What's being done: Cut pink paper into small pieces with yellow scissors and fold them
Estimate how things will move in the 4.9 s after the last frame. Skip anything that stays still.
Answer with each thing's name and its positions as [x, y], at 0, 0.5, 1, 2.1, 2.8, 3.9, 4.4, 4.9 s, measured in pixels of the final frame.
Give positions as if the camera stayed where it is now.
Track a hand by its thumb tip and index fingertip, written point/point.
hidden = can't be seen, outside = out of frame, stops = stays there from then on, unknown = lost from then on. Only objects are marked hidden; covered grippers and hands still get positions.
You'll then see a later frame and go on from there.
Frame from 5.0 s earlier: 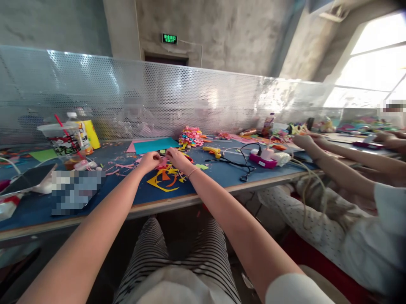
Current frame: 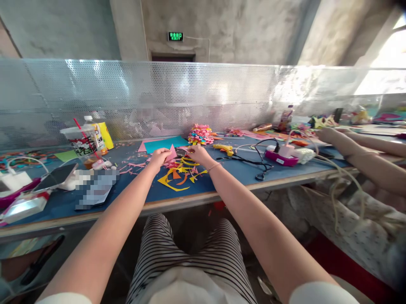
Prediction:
small pink paper: [171, 154] [168, 149] [170, 151] [157, 141] stops
yellow scissors: [187, 160] [188, 159] [195, 146] [180, 154] [181, 158] [182, 158] [182, 156] [182, 154]
left hand: [174, 151]/[171, 152] [170, 149]/[169, 148] [176, 148]/[169, 151] [165, 141]/[162, 141] [166, 141]/[164, 142] stops
right hand: [186, 154]/[187, 155] [192, 162]/[193, 157] [182, 147]/[186, 143] [174, 156]/[177, 156] [173, 158]/[176, 160] stops

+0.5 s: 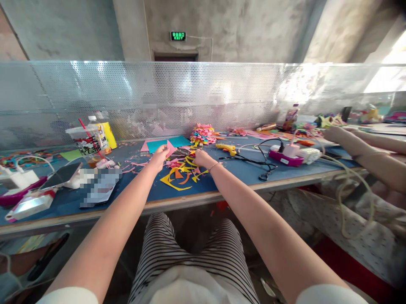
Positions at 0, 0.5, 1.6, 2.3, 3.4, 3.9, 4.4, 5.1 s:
small pink paper: [170, 149] [173, 151] [159, 140] [160, 141] [160, 141] [160, 141] stops
yellow scissors: [190, 158] [197, 145] [182, 153] [183, 157] stops
left hand: [172, 148]/[171, 148] [178, 147]/[171, 151] [167, 141]/[164, 141] [168, 141]/[166, 141] [169, 142]/[167, 143] [170, 142]/[167, 143] [171, 142]/[168, 142] [173, 144]/[171, 144]
right hand: [195, 162]/[195, 156] [185, 146]/[188, 142] [176, 156]/[180, 155] [175, 158]/[178, 159] stops

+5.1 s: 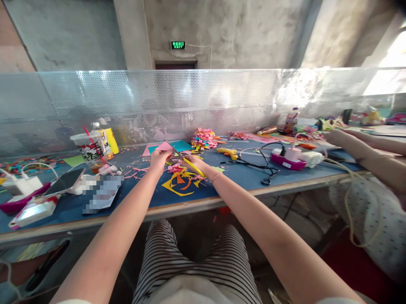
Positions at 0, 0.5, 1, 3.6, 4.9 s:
small pink paper: [164, 148] [166, 148] [167, 148] hidden [176, 154]
yellow scissors: [188, 162] [186, 160] [187, 161] [201, 168] [201, 168]
right hand: [178, 162]/[182, 165] [178, 162]/[182, 165] [178, 162]/[183, 166] [169, 155]/[164, 158] [177, 153]/[177, 152]

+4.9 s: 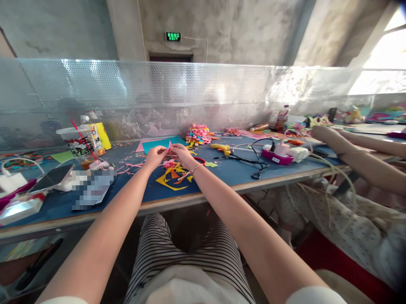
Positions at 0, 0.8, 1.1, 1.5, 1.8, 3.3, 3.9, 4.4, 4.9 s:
small pink paper: [170, 149] [167, 149] [167, 147] [165, 145] [165, 145] [166, 151] [161, 151] [164, 152] [168, 153]
left hand: [168, 151]/[168, 152] [163, 151]/[161, 149] [161, 150]/[161, 147] [162, 147]/[159, 146] [161, 147]/[159, 146] [162, 153]/[162, 149] [158, 154]/[158, 151] unknown
right hand: [170, 148]/[171, 147] [172, 150]/[171, 147] [173, 150]/[171, 146] [172, 149]/[171, 146] [171, 150]/[172, 146] [174, 150]/[172, 148] [310, 232]/[305, 237] [249, 267]/[254, 278] [244, 241]/[246, 255]

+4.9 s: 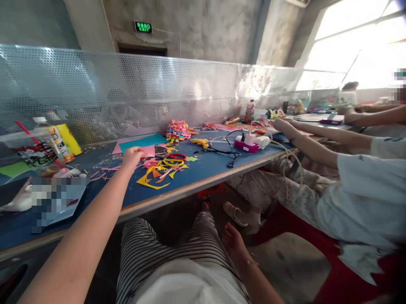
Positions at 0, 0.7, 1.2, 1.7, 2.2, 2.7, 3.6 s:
small pink paper: [147, 152] [151, 143] [150, 149] stops
left hand: [145, 153]/[145, 151] [150, 146]/[147, 146] [148, 151]/[146, 148] [146, 153]/[148, 150] [150, 150]/[147, 149] stops
right hand: [225, 223]/[227, 235] [152, 148]/[152, 145] [153, 151]/[153, 147] [153, 148]/[152, 148] [151, 149]/[153, 147] [151, 149]/[153, 147] [151, 152]/[153, 147]

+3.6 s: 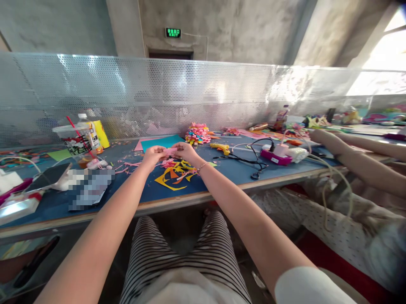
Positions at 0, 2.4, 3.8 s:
small pink paper: [170, 151] [167, 155] [160, 153]
left hand: [170, 152]/[166, 149] [165, 153]/[163, 154] [158, 153]/[157, 154]
right hand: [171, 153]/[173, 148] [102, 284]/[94, 280] unknown

